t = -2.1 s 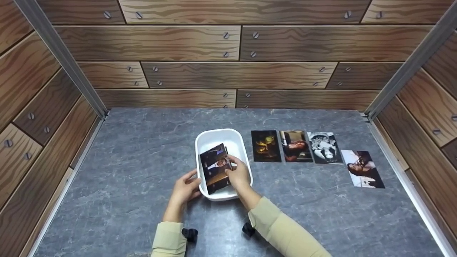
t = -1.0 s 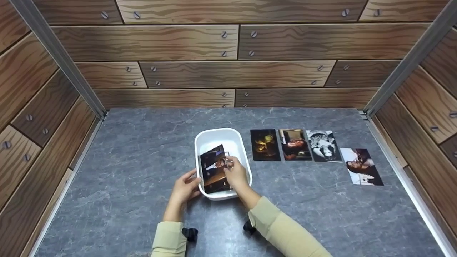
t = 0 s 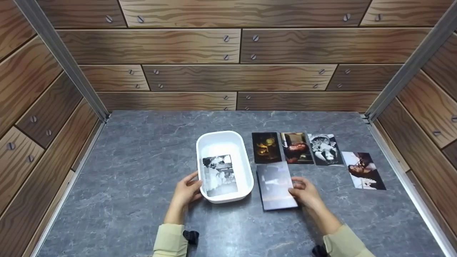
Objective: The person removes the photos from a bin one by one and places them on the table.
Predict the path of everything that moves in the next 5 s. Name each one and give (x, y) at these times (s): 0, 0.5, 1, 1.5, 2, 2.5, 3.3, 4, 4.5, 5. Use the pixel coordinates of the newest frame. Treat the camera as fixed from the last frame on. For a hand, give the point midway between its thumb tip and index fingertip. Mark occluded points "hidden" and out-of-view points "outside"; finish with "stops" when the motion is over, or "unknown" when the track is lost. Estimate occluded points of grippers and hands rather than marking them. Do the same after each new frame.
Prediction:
black-and-white photo of a white gown scene: (220, 175) (220, 175) (220, 175) (220, 175) (220, 175) (219, 176) (218, 175) (218, 172) (221, 168) (272, 162)
right hand: (294, 187) (295, 193) (292, 183) (268, 152) (235, 163) (233, 170) (233, 169) (236, 168) (237, 164) (290, 164)

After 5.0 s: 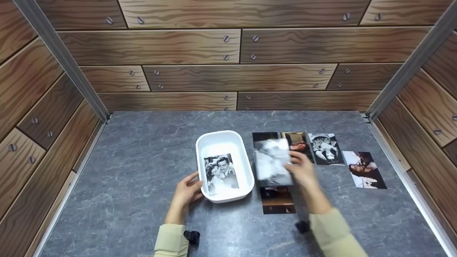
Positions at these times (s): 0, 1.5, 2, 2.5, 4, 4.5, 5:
black-and-white photo of a white gown scene: (273, 162) (312, 193) stops
black-and-white close-up photo of a couple: (221, 174) (221, 174) (221, 174) (222, 174) (288, 158) hidden hidden
right hand: (291, 163) (323, 169) (255, 153) (234, 168) (304, 158) unknown

